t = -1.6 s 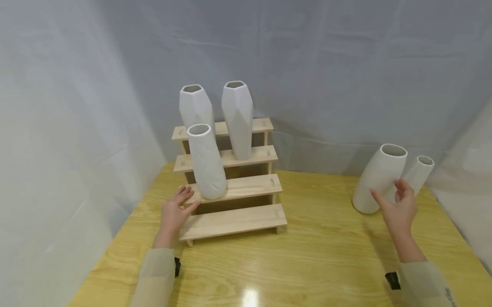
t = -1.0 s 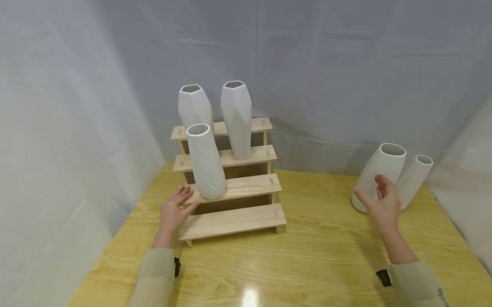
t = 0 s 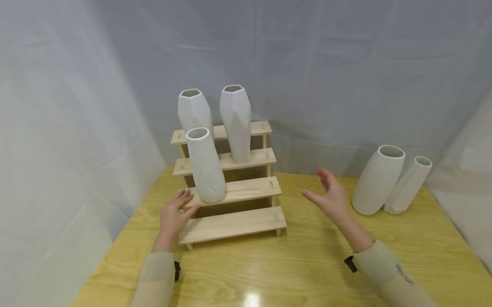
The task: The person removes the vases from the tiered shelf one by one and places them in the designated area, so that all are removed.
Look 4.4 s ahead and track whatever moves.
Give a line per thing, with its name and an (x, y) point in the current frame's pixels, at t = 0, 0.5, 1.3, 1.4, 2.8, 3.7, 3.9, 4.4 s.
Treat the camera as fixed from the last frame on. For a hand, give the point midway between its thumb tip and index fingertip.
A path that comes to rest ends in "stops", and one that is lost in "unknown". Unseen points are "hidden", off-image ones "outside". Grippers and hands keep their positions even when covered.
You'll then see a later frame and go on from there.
right hand: (302, 179) (274, 181) (242, 178) (238, 177) (212, 172) (201, 168) stops

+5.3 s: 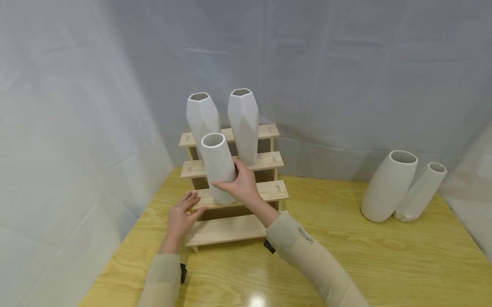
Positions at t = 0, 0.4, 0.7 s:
white textured vase with round mouth: (219, 170) (230, 169) (239, 168)
right hand: (215, 171) (225, 171) (233, 171)

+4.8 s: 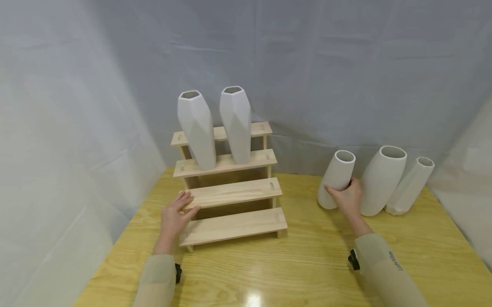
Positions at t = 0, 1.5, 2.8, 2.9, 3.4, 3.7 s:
right hand: (326, 181) (333, 177) (319, 173) (312, 171) (274, 155) (259, 149)

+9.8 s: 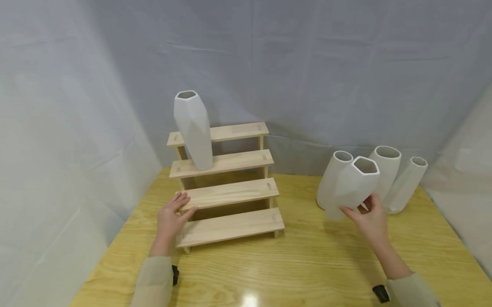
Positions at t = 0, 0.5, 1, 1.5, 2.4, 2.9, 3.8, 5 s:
white faceted vase: (351, 188) (376, 195) (394, 199) (402, 203) stops
right hand: (339, 197) (363, 205) (378, 209) (390, 210) (392, 212) (391, 212) (409, 212) (368, 205)

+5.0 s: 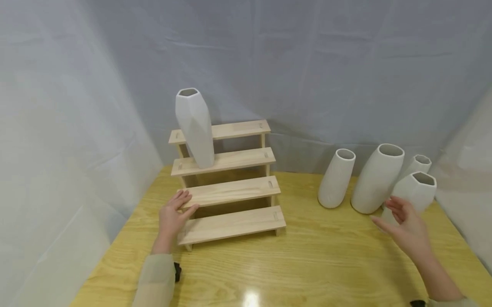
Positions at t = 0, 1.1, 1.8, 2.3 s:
right hand: (371, 204) (307, 178) (274, 168) (250, 162)

